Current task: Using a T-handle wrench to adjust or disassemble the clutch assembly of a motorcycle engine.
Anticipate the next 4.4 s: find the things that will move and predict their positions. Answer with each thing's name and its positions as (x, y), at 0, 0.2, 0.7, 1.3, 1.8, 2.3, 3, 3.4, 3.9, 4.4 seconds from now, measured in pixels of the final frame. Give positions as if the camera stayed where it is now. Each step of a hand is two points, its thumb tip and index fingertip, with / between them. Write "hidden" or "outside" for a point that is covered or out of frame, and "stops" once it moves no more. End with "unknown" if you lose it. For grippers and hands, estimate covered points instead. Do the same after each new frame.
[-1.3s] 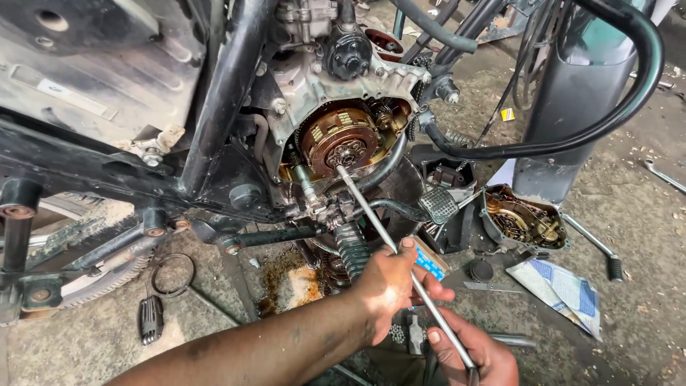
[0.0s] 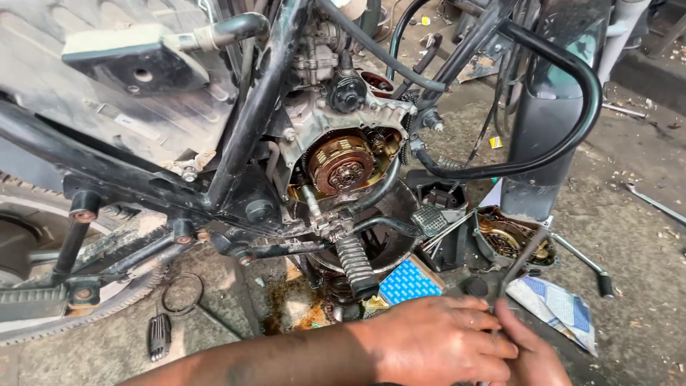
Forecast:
metal T-handle wrench: (504, 295) (513, 300) (452, 222) (404, 184) (408, 183) (410, 183) (403, 187) (405, 182) (440, 200) (506, 258)
left hand: (478, 366)/(499, 361) (423, 318)/(452, 314) (331, 183)/(329, 137) (333, 193)/(331, 141) (326, 188)/(332, 140) (321, 191)/(331, 139) (322, 196)/(330, 142) (329, 192)/(332, 139) (345, 180)/(326, 144) (343, 186)/(328, 146)
right hand: (511, 308)/(472, 308) (521, 315)/(501, 315) (489, 259)/(475, 237) (446, 229)/(418, 223) (445, 235)/(419, 229) (443, 226)/(409, 221) (440, 218)/(410, 219) (440, 223)/(412, 220) (486, 240)/(450, 236) (542, 275)/(519, 266)

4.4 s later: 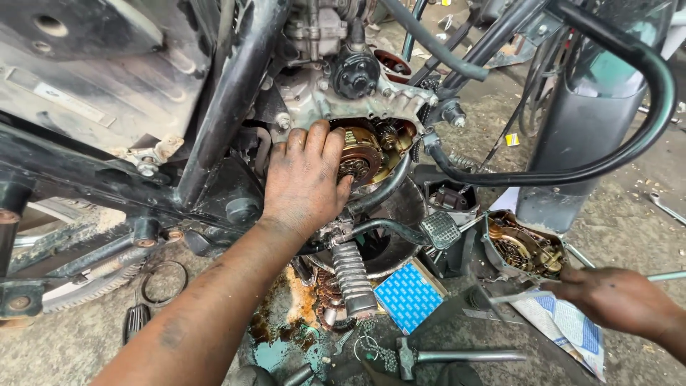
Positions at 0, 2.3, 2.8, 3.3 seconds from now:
metal T-handle wrench: (541, 293) (507, 357) stops
left hand: (348, 184)/(334, 134) (337, 163)/(318, 120) (340, 173)/(317, 125) (343, 171)/(326, 118)

